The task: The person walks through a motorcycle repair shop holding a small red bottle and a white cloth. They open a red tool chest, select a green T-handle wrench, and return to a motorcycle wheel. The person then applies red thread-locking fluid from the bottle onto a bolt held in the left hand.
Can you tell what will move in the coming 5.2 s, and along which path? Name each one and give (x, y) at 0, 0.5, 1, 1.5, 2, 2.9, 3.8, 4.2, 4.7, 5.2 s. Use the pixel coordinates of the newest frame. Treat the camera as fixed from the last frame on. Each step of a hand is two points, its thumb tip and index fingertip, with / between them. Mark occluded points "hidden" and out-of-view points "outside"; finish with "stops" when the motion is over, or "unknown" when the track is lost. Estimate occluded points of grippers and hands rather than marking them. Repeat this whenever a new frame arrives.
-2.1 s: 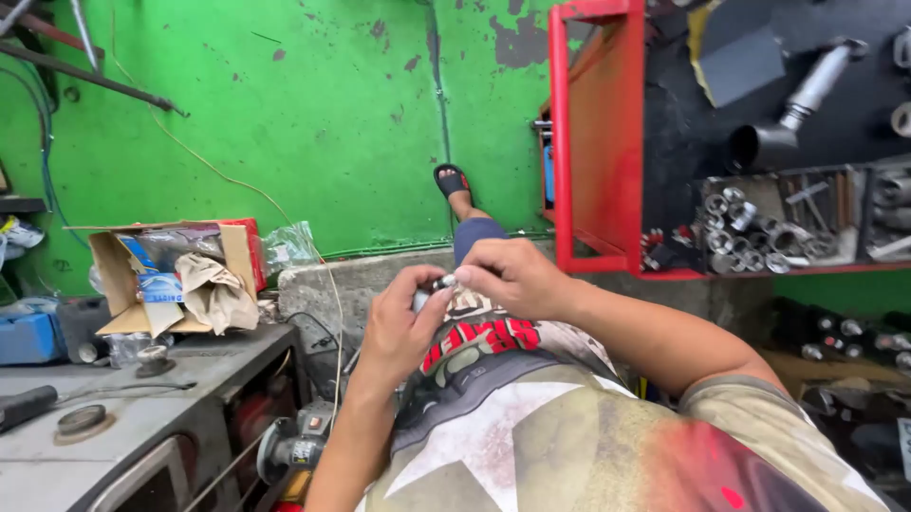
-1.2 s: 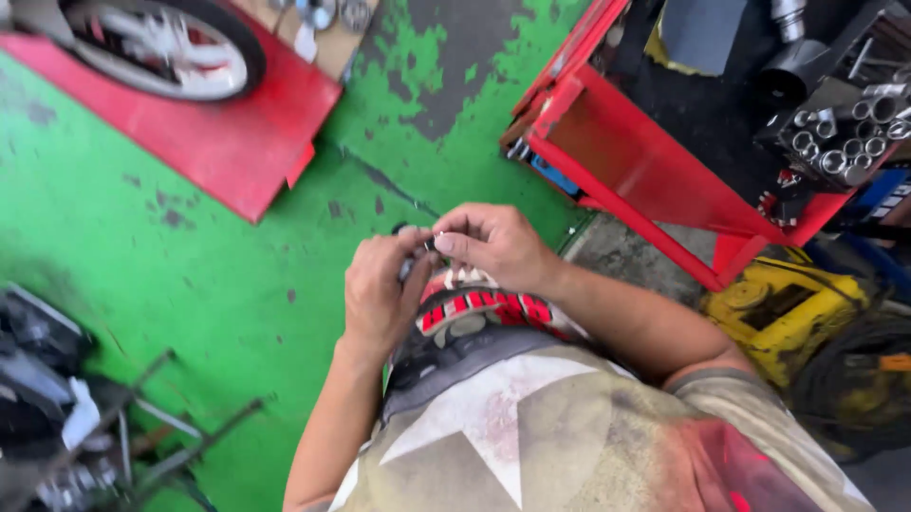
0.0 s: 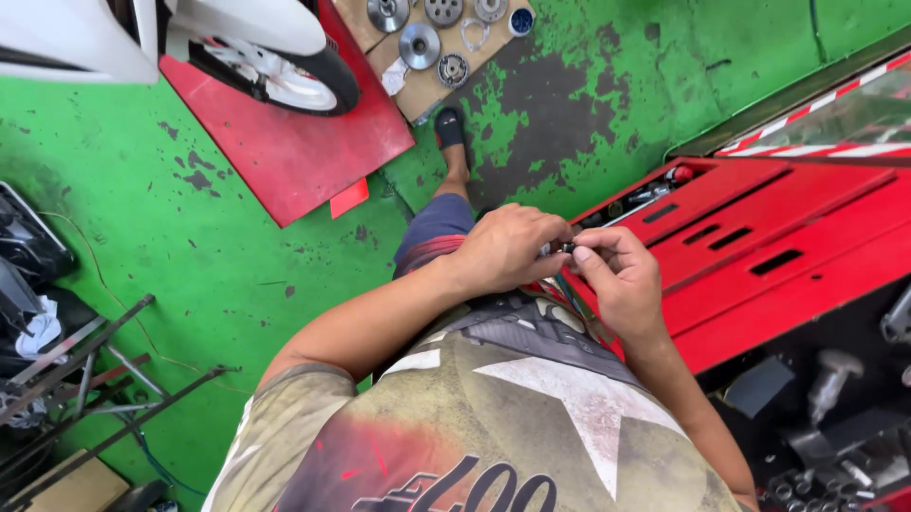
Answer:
metal tire valve stem: (562, 247) (620, 20) outside outside outside outside outside outside outside outside
left hand: (565, 258)/(562, 238) (620, 23)/(610, 2) outside outside outside outside outside outside outside outside
right hand: (581, 249)/(581, 240) (642, 26)/(633, 24) outside outside outside outside outside outside outside outside

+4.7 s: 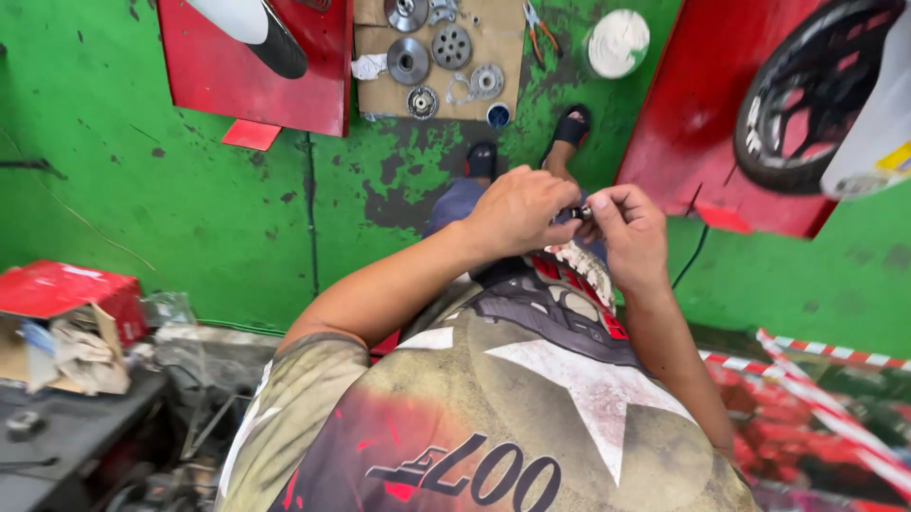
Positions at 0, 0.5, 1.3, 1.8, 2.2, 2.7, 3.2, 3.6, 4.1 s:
metal tire valve stem: (578, 213) (628, 285) (762, 349) (821, 360) outside outside outside outside outside
left hand: (578, 226)/(567, 206) (638, 307)/(632, 283) (765, 367)/(767, 345) (825, 382)/(836, 363) outside outside outside outside outside
right hand: (602, 197)/(594, 199) (647, 290)/(640, 283) (770, 357)/(766, 347) (828, 365)/(799, 361) outside outside outside outside outside

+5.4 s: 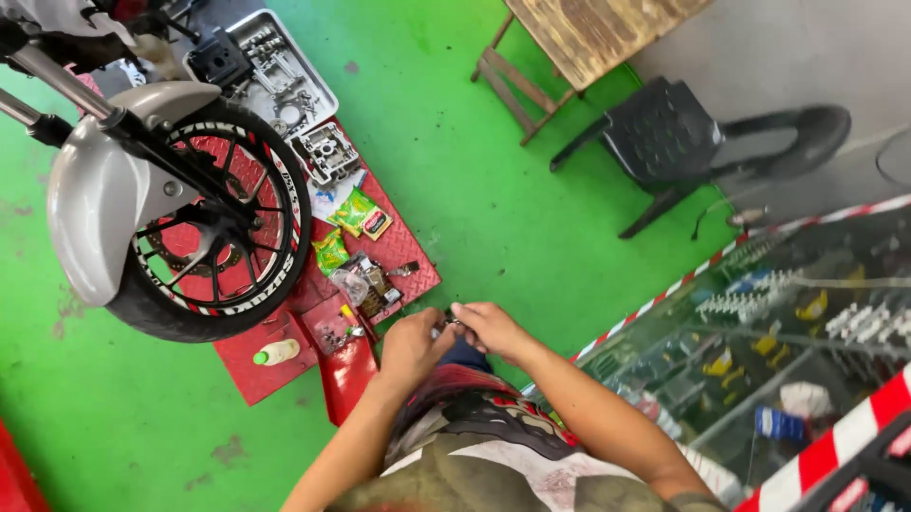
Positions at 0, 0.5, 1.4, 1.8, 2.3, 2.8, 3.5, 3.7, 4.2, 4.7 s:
metal tire valve stem: (448, 319) (520, 139) outside outside outside outside outside outside outside outside
left hand: (456, 329)/(441, 329) (527, 134)/(511, 136) outside outside outside outside outside outside outside outside
right hand: (455, 307)/(454, 328) (523, 124)/(520, 140) outside outside outside outside outside outside outside outside

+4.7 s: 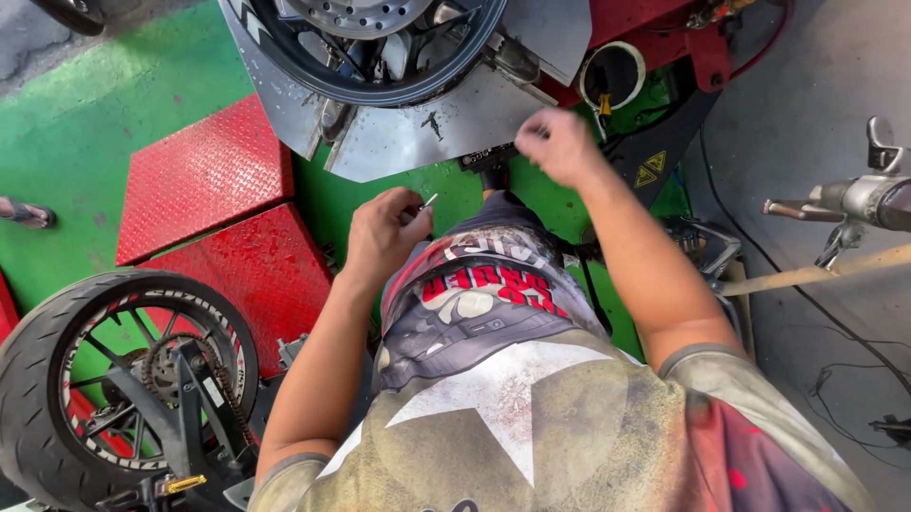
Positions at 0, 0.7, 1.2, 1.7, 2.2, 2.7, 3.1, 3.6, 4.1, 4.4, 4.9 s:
metal tire valve stem: (426, 205) (402, 237) (400, 233) (405, 237) (415, 242) (397, 258) (359, 285) (309, 320) (257, 411) outside outside
crumpled white cloth: hidden hidden (382, 247) (399, 248) (405, 253) (395, 265) (422, 267) (349, 340) (311, 401) outside outside
small red plastic tool: hidden hidden hidden hidden hidden hidden hidden (543, 82) (319, 426) (246, 509) outside
small valve nut with washer: (539, 132) (539, 24) (514, 23) (514, 23) (514, 23) (514, 23) hidden hidden hidden hidden hidden
left hand: (431, 216)/(419, 212) (404, 245)/(394, 249) (404, 245)/(394, 243) (408, 245)/(397, 247) (418, 248)/(409, 251) (397, 261)/(392, 260) (422, 265)/(420, 265) (308, 329)/(320, 325) (265, 421)/(272, 404) outside outside
right hand: (521, 139)/(523, 139) (527, 33)/(531, 6) (631, 56)/(636, 46) (675, 66)/(678, 60) outside outside outside (554, 86)/(551, 90) (314, 420)/(312, 420) outside/(232, 499) outside

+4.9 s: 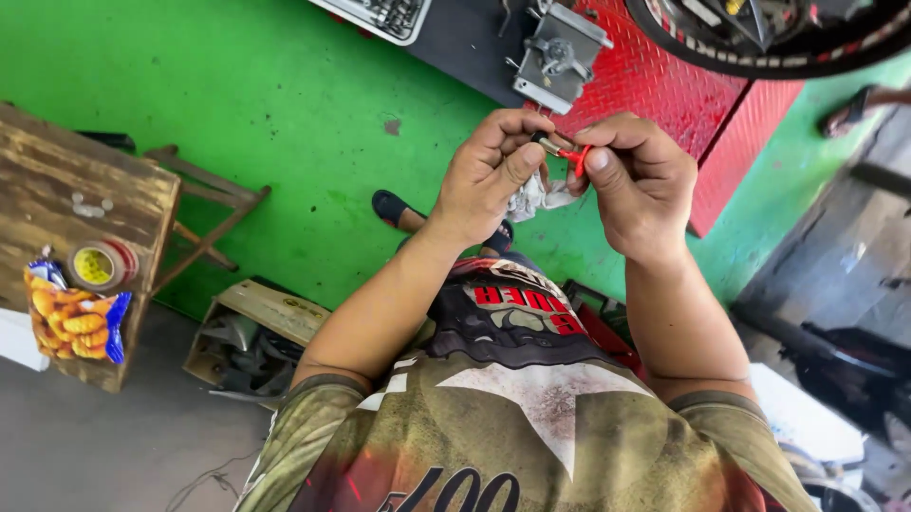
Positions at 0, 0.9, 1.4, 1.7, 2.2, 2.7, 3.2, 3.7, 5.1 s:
metal tire valve stem: (547, 144) (99, 30) outside outside outside outside outside outside hidden
crumpled white cloth: (535, 196) (139, 95) outside outside outside outside outside outside hidden
small red plastic tool: (575, 158) (128, 12) outside outside outside outside outside outside hidden
left hand: (541, 146)/(550, 120) (85, 35)/(123, 50) outside outside outside outside outside outside unknown
right hand: (595, 154)/(587, 143) (116, 1)/(125, 5) outside outside outside outside outside outside unknown

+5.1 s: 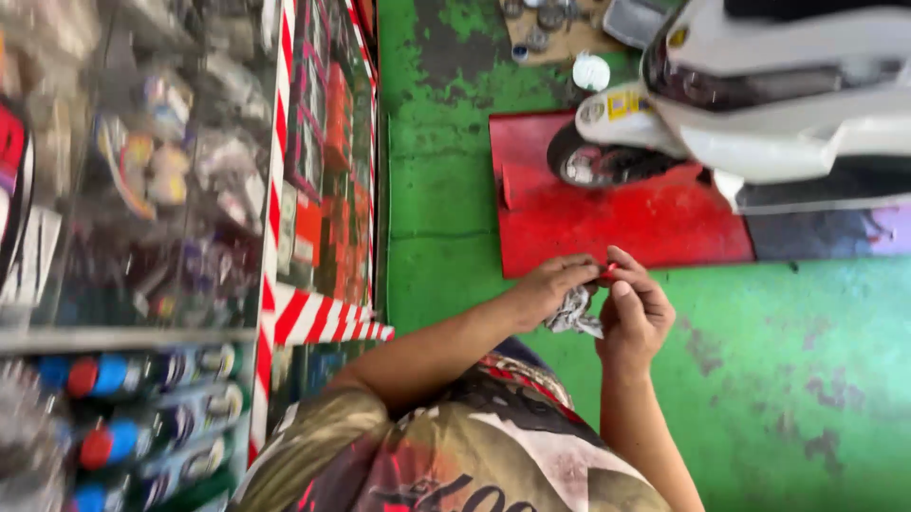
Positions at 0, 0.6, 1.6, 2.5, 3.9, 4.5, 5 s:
crumpled white cloth: (574, 313) outside outside outside outside outside outside
small red plastic tool: (609, 270) outside outside outside outside outside outside
left hand: (600, 267)/(605, 276) outside outside outside outside outside outside
right hand: (620, 285)/(615, 278) outside outside outside outside outside outside

